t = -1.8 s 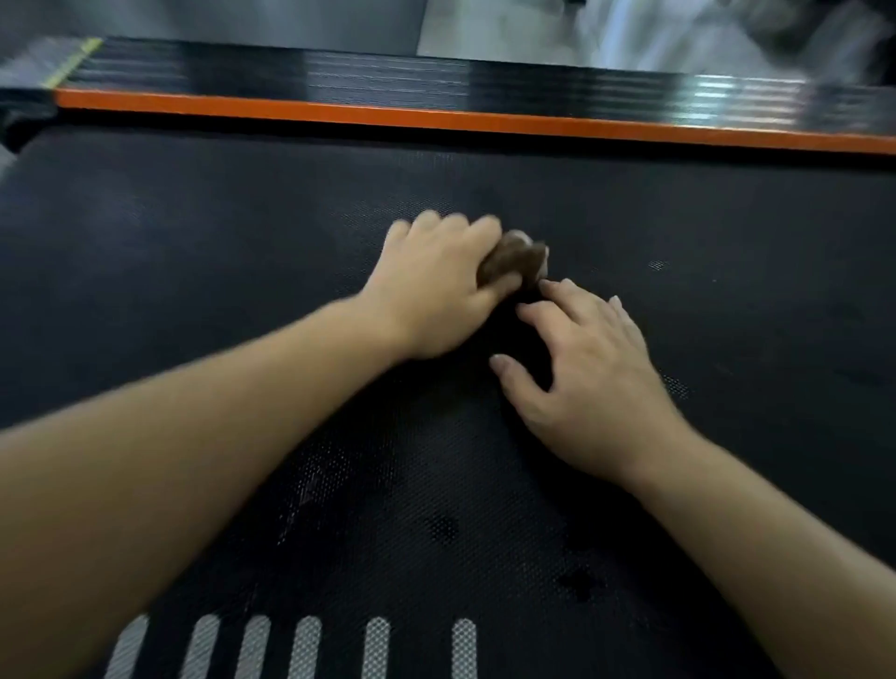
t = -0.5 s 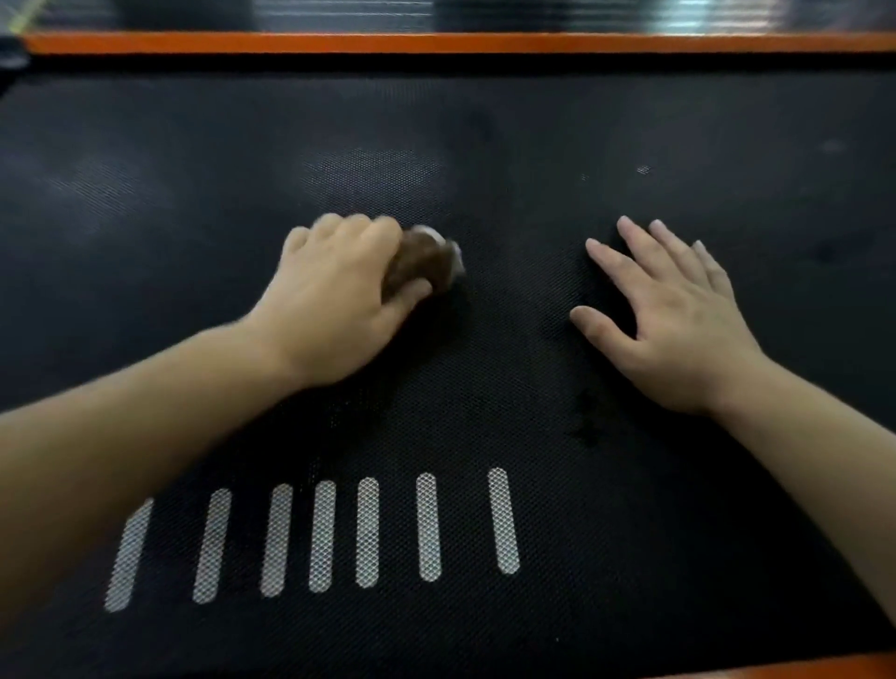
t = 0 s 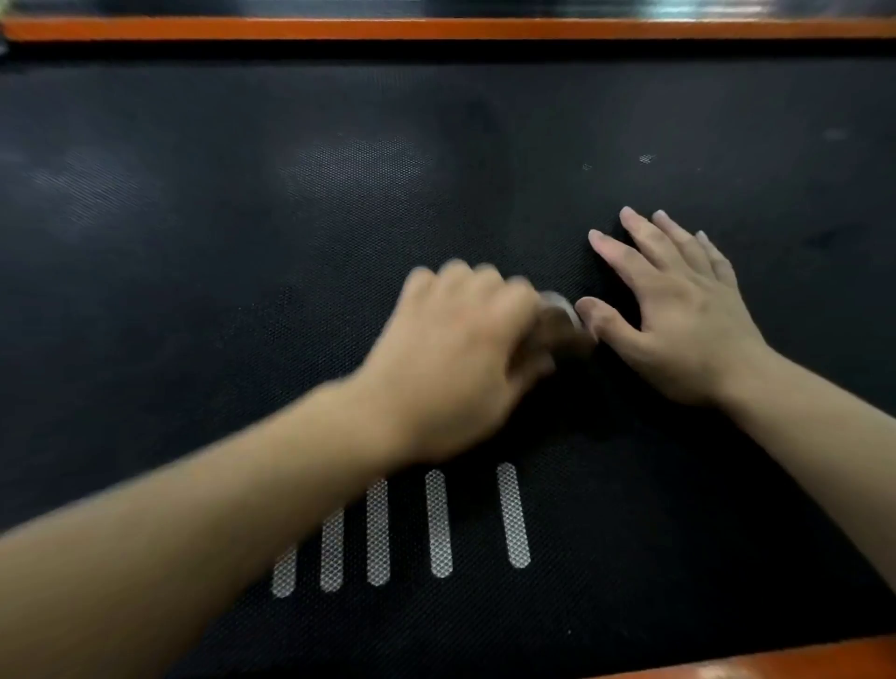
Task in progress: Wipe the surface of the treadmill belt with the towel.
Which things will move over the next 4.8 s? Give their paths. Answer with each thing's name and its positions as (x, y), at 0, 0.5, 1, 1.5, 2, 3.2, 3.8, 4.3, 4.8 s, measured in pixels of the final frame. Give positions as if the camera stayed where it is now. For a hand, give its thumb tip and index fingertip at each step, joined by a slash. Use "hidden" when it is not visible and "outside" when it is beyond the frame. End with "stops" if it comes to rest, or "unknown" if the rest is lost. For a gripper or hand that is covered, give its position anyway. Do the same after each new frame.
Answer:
brown towel with white trim: (554, 329) (571, 283) (587, 225) (535, 124) (488, 46) (634, 246) (661, 347) (668, 232) (648, 152)
left hand: (548, 343)/(514, 311) (569, 301)/(535, 277) (581, 241)/(549, 219) (535, 138)/(498, 116) (482, 52)/(442, 40) (629, 263)/(598, 239) (647, 357)/(612, 325) (663, 244)/(619, 219) (636, 169)/(603, 142)
right hand: (589, 296)/(594, 232) (612, 283)/(595, 229) (611, 284)/(595, 233) (604, 290)/(597, 239) (607, 293)/(601, 238) (697, 266)/(687, 231) (712, 303)/(691, 253) (737, 328)/(704, 275) (753, 299)/(715, 256)

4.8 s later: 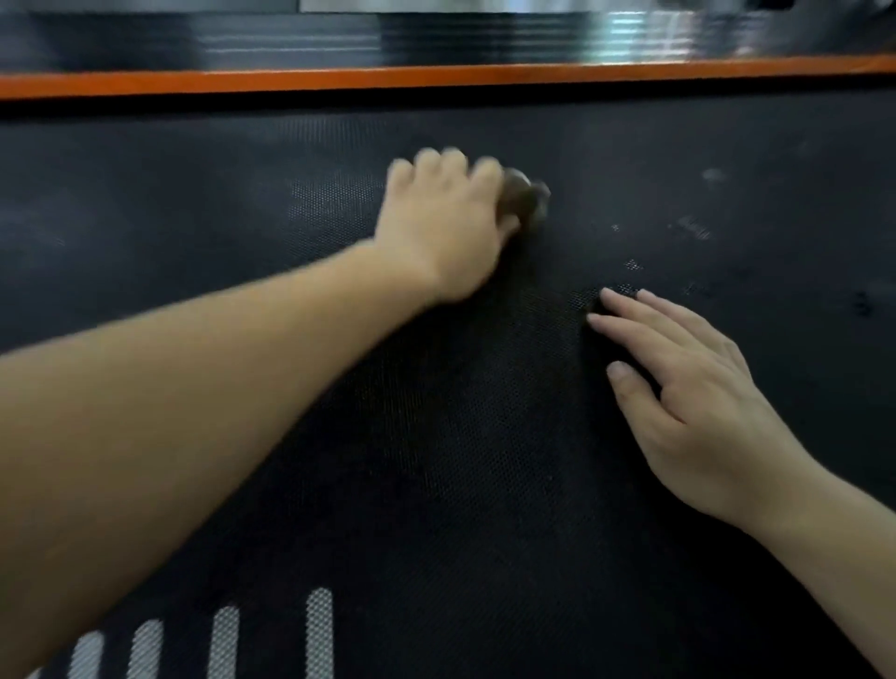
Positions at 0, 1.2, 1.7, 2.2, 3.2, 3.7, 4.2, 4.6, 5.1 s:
brown towel with white trim: (519, 200) (501, 132) (537, 294) (473, 152) (519, 168) (560, 281) (613, 333) (558, 453) (718, 334)
left hand: (507, 218)/(476, 190) (505, 148)/(474, 128) (462, 248)/(446, 215) (453, 275)/(440, 226) (452, 276)/(440, 225) (448, 276)/(436, 226) (464, 365)/(451, 293) (449, 371)/(439, 295) (506, 369)/(466, 312)
right hand: (617, 362)/(585, 311) (592, 351)/(582, 276) (541, 314)/(528, 255) (472, 169)/(479, 140) (500, 179)/(528, 174) (556, 305)/(578, 295) (601, 337)/(629, 343) (545, 460)/(585, 464) (689, 337)/(724, 336)

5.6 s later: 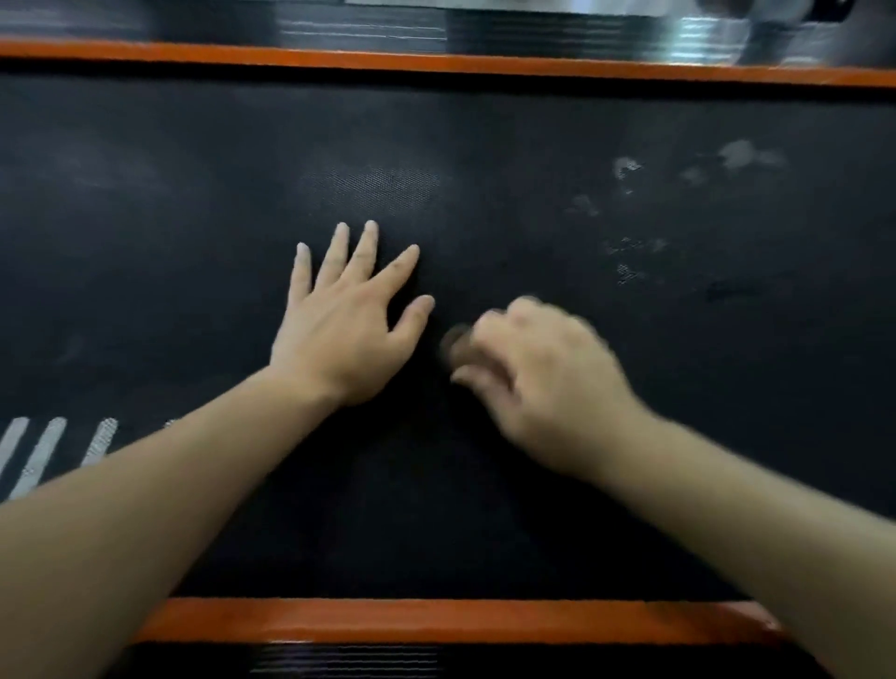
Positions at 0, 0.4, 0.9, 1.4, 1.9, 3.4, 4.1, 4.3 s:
brown towel with white trim: (470, 351) (522, 290) (509, 302) (531, 193) (524, 149) (537, 99) (572, 120) (557, 178)
left hand: (428, 297)/(410, 241) (422, 299)/(408, 247) (449, 238)/(438, 202) (450, 236)/(437, 203) (468, 238)/(445, 188) (485, 238)/(453, 186) stops
right hand: (460, 368)/(485, 357) (508, 291)/(531, 274) (498, 319)/(516, 302) (522, 197)/(538, 185) (510, 159)/(526, 140) (525, 103)/(546, 90) (561, 121)/(581, 113) (558, 186)/(574, 178)

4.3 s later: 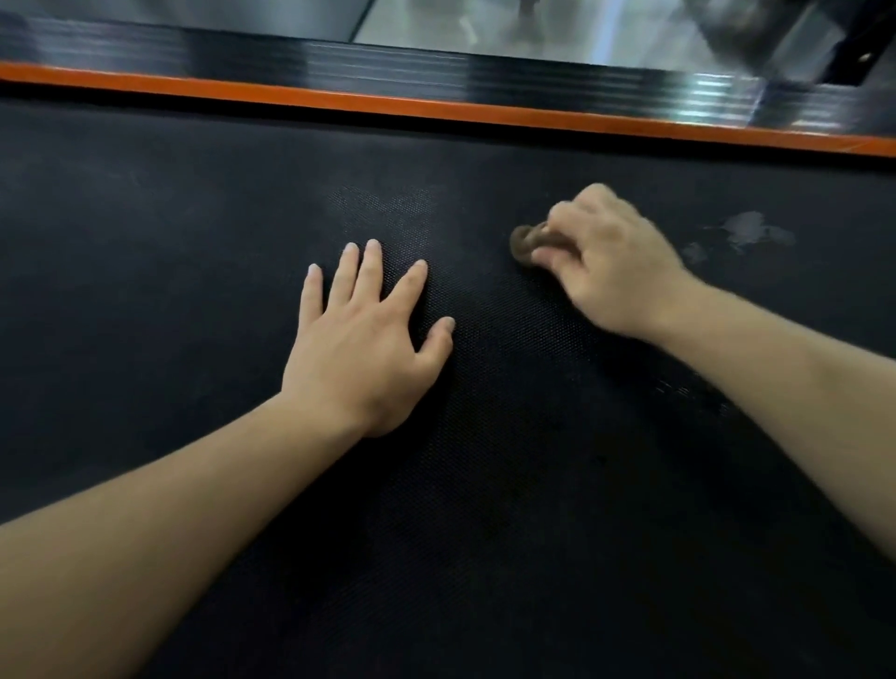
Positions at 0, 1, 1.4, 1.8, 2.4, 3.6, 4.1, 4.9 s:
brown towel with white trim: (538, 244) (546, 481) (585, 442) (587, 357) (645, 210) (624, 171) (677, 216) (721, 160)
left hand: (447, 314)/(418, 252) (438, 311)/(451, 271) (521, 324)/(494, 264) (522, 322)/(494, 264) (530, 323)/(511, 264) (564, 344)/(522, 262) (565, 344)/(521, 264) (573, 352)/(553, 279)
right hand: (538, 253)/(557, 244) (542, 510)/(566, 493) (590, 471)/(599, 453) (578, 372)/(593, 353) (630, 208)/(650, 203) (602, 175)/(625, 172) (658, 226)/(683, 225) (698, 162)/(720, 160)

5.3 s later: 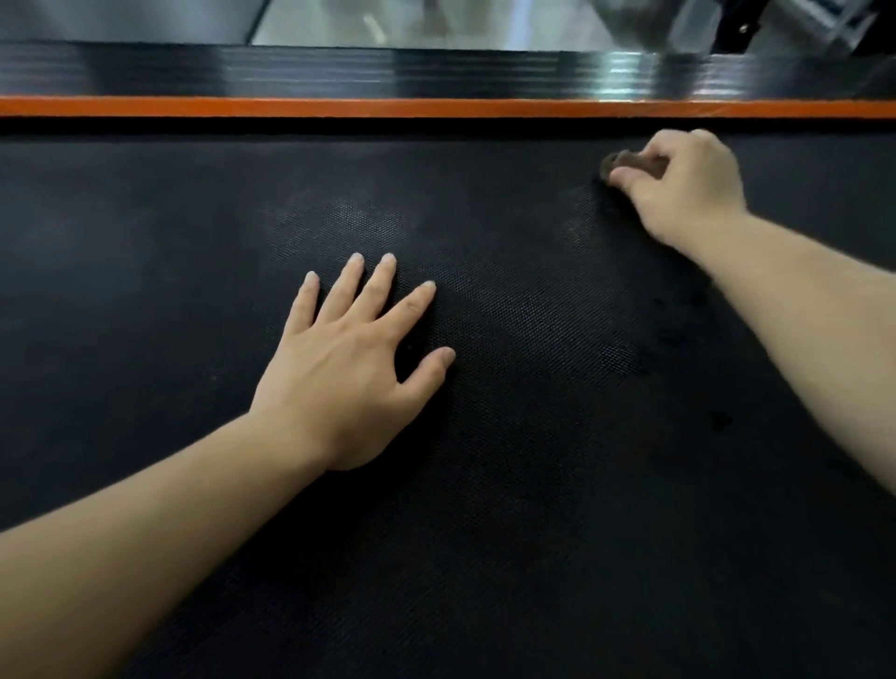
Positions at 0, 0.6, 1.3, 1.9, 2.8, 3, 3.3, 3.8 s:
brown towel with white trim: (631, 167) (561, 393) (584, 450) (714, 386) (675, 290) (659, 349) (673, 267) (648, 228)
left hand: (449, 343)/(430, 269) (448, 349)/(428, 274) (446, 347)/(427, 280) (562, 391)/(533, 320) (568, 393)/(536, 323) (586, 375)/(536, 339) (616, 332)/(574, 278) (677, 340)/(628, 279)
right hand: (608, 173)/(633, 168) (560, 412)/(577, 410) (586, 466)/(601, 452) (720, 389)/(729, 378) (681, 274)/(699, 284) (664, 363)/(675, 360) (672, 276)/(689, 259) (641, 248)/(645, 205)

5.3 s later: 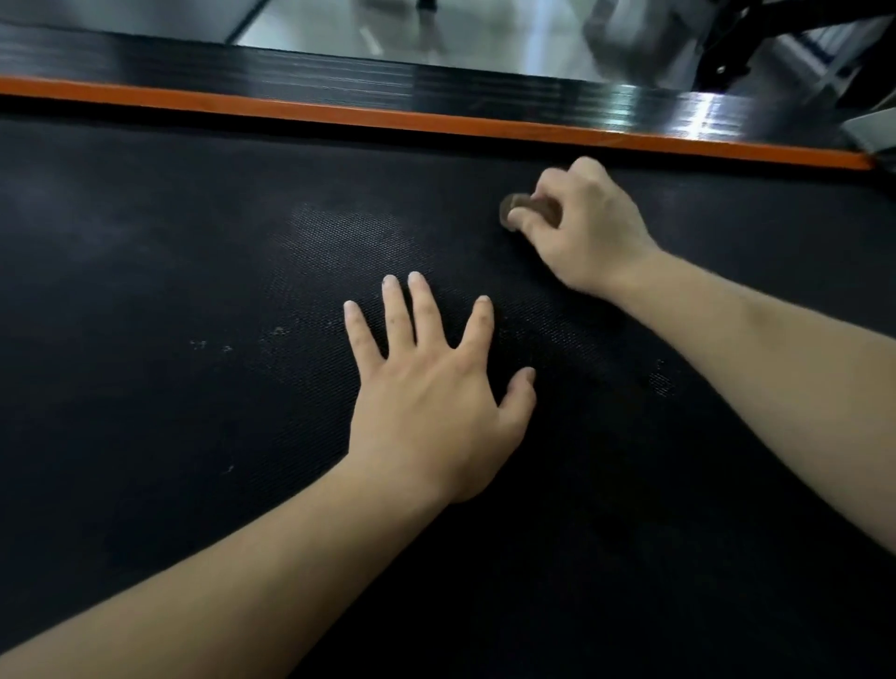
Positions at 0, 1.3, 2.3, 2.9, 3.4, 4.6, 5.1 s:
brown towel with white trim: (529, 211) (590, 449) (761, 566) (753, 486) (695, 332) (652, 182) (670, 204)
left hand: (528, 366)/(481, 284) (473, 350)/(484, 299) (777, 605)/(766, 493) (741, 521)/(752, 430) (674, 338)/(679, 281) (653, 204)/(646, 193) (665, 220)/(661, 208)
right hand: (514, 220)/(537, 215) (584, 466)/(586, 428) (821, 419)/(799, 367) (781, 390)/(765, 359) (765, 356)/(745, 313) (765, 369)/(744, 314) outside/(855, 344)

